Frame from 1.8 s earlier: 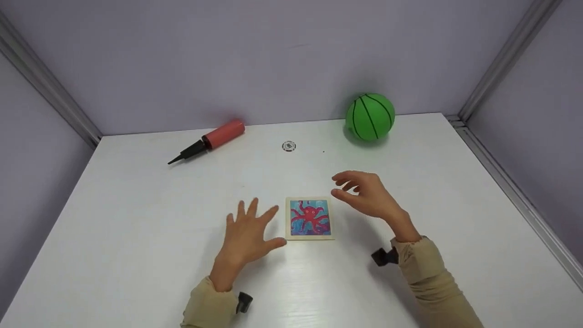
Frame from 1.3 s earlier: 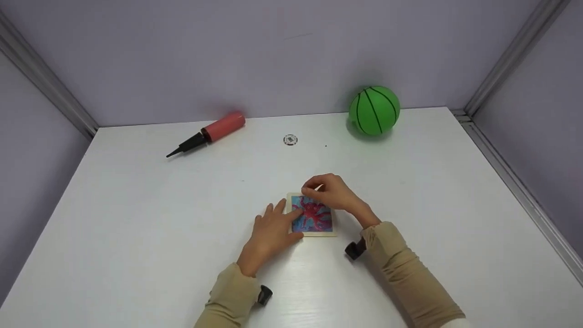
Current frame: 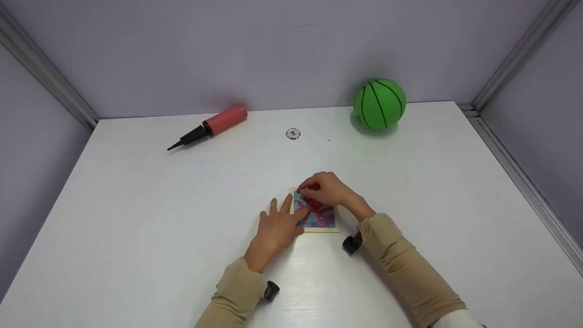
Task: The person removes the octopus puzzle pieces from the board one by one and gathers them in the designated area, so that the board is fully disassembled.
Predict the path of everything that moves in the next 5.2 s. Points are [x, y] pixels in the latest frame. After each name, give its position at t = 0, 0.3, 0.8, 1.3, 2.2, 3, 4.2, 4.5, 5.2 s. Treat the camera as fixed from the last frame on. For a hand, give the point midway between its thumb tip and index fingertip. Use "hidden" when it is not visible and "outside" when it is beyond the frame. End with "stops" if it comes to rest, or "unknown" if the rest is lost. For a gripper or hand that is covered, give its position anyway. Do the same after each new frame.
blue corner puzzle piece with red tabs: [300, 198] [300, 198] [299, 198] [300, 196] [304, 187] [345, 180] [351, 185] [351, 185] hidden
right hand: [300, 190] [300, 190] [300, 189] [300, 186] [307, 181] [348, 174] [351, 177] [349, 176] [319, 182]

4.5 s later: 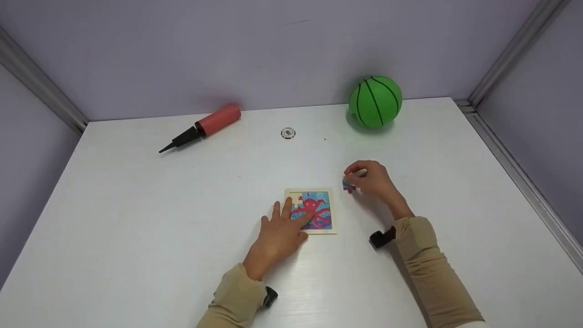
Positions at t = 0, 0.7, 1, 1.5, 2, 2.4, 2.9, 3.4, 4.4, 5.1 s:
blue edge puzzle piece with octopus head top: [309, 196] [309, 196] [309, 196] [309, 196] [309, 196] [309, 196] [307, 195] [307, 195] [308, 193] [326, 177]
right hand: [346, 176] [315, 183] [309, 187] [312, 190] [311, 191] [311, 190] [311, 189] [311, 189] [308, 191] [331, 174]

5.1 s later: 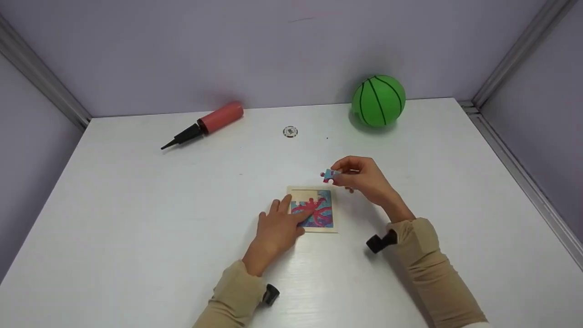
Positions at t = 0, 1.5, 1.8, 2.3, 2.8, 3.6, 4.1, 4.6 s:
blue edge puzzle piece with octopus head top: [328, 175] [381, 180] stops
right hand: [333, 173] [384, 176] [385, 176] [385, 174] [381, 171] [324, 183] [321, 191] [321, 193]

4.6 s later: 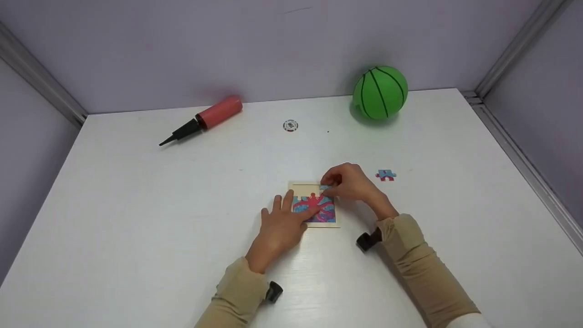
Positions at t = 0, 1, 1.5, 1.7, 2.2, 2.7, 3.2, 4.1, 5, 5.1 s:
blue corner puzzle piece with tentacle tip: [325, 190] [325, 189] [323, 188] [323, 188] [329, 177] [353, 173] [384, 171] [414, 175] stops
right hand: [323, 187] [324, 184] [322, 186] [322, 185] [329, 172] [353, 167] [385, 166] [414, 169] stops

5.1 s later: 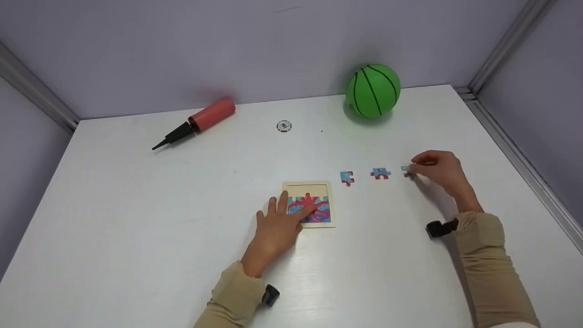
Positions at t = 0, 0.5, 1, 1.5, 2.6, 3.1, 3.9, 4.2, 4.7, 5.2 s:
blue edge puzzle piece with red tentacles: [293, 202] [293, 202] [293, 202] [293, 202] [293, 202] [292, 203] [292, 201] [293, 195] [304, 190] [329, 193]
left hand: [308, 215] [304, 219] [303, 227] stops
right hand: [411, 163] [396, 156] [339, 168] [299, 183] [292, 194] [292, 195] [292, 198] [293, 189] [306, 184] [329, 188]

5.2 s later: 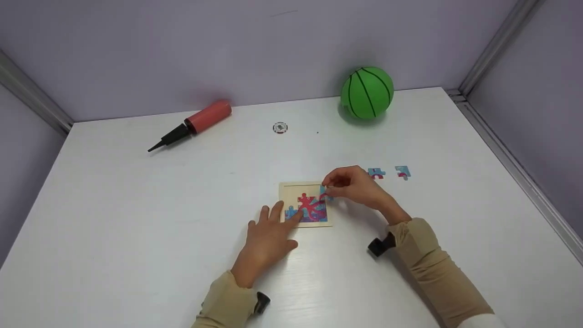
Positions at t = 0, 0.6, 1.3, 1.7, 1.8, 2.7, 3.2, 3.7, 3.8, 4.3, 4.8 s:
blue edge puzzle piece with red tentacles: [325, 193] [345, 200] [349, 203] [349, 202] [349, 202] stops
left hand: [299, 225] [299, 225] [299, 225] [301, 227] [301, 228] [302, 227] [303, 227] [303, 227] [302, 227] [303, 228] [314, 224]
right hand: [325, 188] [346, 196] [348, 199] [348, 198] [348, 198] [321, 187] [299, 185] [303, 191] stops

